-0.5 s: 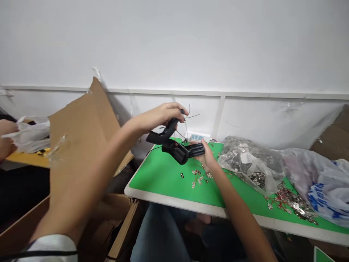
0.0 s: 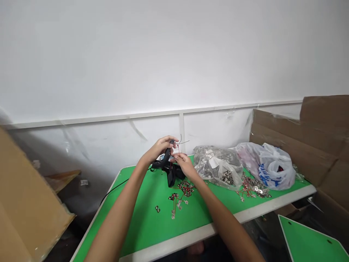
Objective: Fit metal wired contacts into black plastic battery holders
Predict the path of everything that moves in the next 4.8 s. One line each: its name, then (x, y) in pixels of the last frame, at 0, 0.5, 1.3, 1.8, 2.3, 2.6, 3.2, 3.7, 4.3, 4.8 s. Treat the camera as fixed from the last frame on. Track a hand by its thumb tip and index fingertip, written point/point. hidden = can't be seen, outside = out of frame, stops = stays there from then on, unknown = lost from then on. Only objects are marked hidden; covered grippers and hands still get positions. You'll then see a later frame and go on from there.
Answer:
black plastic battery holder: (178, 171) (175, 173) (172, 179) (172, 177) hidden hidden hidden hidden (164, 177) (179, 161)
black plastic battery holder: (171, 175) (159, 183) (163, 183) (165, 184) (167, 184) (167, 183) (168, 182) (168, 181) (165, 172) (161, 171)
black plastic battery holder: (162, 159) (150, 171) (147, 176) (145, 180) stops
left hand: (172, 146)/(176, 142) (162, 157)/(166, 153) (166, 165)/(164, 160) (168, 166)/(163, 161) (169, 166)/(161, 159) (168, 165)/(160, 160) (170, 165)/(166, 162) (167, 165)/(164, 163) (164, 160)/(162, 155) (159, 158)/(154, 154)
right hand: (174, 156)/(172, 156) (173, 158)/(172, 161) (172, 164)/(172, 166) (173, 163)/(173, 165) (171, 166)/(169, 166) (169, 167)/(168, 168) (172, 164)/(171, 168) (168, 168)/(168, 168) (180, 153)/(181, 153) (220, 135)/(220, 133)

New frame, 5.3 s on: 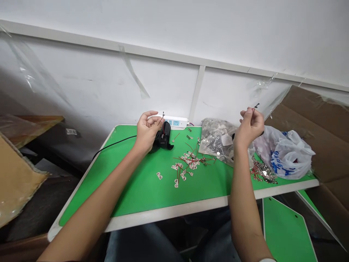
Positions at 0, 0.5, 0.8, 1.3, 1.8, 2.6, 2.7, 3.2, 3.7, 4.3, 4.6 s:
black plastic battery holder: (234, 137) (225, 132) (225, 138) stops
black plastic battery holder: (165, 134) (165, 140) (164, 133) (166, 138) (162, 136) (232, 108) (238, 109) (230, 126) stops
black plastic battery holder: (161, 145) (161, 145) (161, 145) (161, 145) (161, 142) (162, 139) (162, 139) (162, 138) (162, 142) (157, 136) (160, 135)
left hand: (165, 120)/(156, 114) (161, 117)/(152, 110) (160, 116)/(151, 109) (157, 112)/(153, 105) (145, 105)/(146, 101) (172, 136)/(166, 128) (172, 137)/(165, 128) (172, 137)/(158, 130) (169, 151)/(161, 138) (169, 131)/(158, 129) (170, 122)/(164, 128)
right hand: (253, 111)/(249, 108) (243, 112)/(245, 109) (231, 114)/(252, 107) (168, 147)/(176, 121) (161, 152)/(173, 123) (218, 118)/(219, 112) (235, 120)/(240, 108) (238, 131)/(241, 125) unknown

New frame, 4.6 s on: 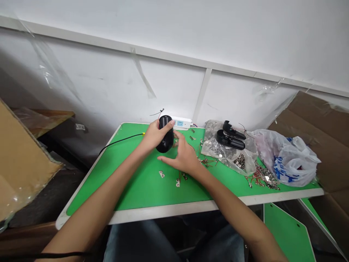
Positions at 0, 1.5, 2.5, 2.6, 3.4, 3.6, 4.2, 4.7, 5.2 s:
black plastic battery holder: (165, 134) (172, 127) (172, 135) (172, 135) (170, 132) stops
left hand: (175, 121)/(168, 127) (172, 135)/(172, 133) unknown
right hand: (160, 156)/(174, 130) (184, 135)/(185, 129) (197, 149)/(193, 149) (197, 150)/(193, 149) (190, 155)/(189, 154) (189, 153)/(189, 151) (183, 163)/(181, 161) (186, 170)/(185, 157) (183, 167)/(180, 163)

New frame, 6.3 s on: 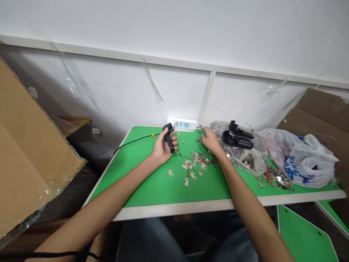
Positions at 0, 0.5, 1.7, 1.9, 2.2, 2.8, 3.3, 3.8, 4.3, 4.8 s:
small metal battery contact: hidden hidden (175, 151) (177, 149) (179, 145) (176, 151) (174, 153) (171, 150) hidden hidden
left hand: (167, 128)/(174, 133) (164, 128)/(173, 132) (168, 129)/(179, 134) (174, 130)/(177, 135) (172, 129)/(175, 134) (176, 132)/(179, 132) (173, 134)/(181, 136) (158, 128)/(176, 129) (153, 129)/(170, 127) (155, 130)/(171, 129)
right hand: (202, 136)/(199, 128) (196, 140)/(190, 140) (178, 152)/(176, 152) (178, 149)/(179, 148) (179, 144)/(181, 144) (178, 151)/(177, 151) (177, 155)/(173, 155) (177, 156)/(171, 150) (173, 164)/(170, 147) (175, 159)/(173, 146)

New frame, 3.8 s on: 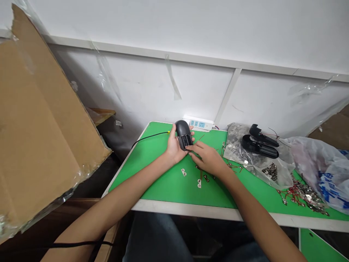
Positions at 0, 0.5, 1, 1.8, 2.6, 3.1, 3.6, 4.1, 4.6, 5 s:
black plastic battery holder: (184, 135) (179, 134) (180, 136) (187, 137) (188, 138) (188, 138) (188, 138) (186, 137) (189, 136) (206, 126)
left hand: (175, 125)/(192, 127) (170, 125)/(186, 125) (171, 126)/(187, 126) (179, 127)/(198, 130) (180, 127)/(199, 131) (180, 128)/(199, 132) (179, 128)/(199, 133) (176, 126)/(197, 132) (180, 124)/(199, 132) (192, 137)/(194, 137)
right hand: (191, 155)/(186, 149) (186, 162)/(184, 145) (189, 157)/(188, 144) (196, 154)/(196, 151) (195, 155)/(197, 150) (195, 154)/(196, 148) (195, 155)/(195, 149) (193, 153)/(193, 148) (194, 149)/(192, 153) (203, 138)/(201, 144)

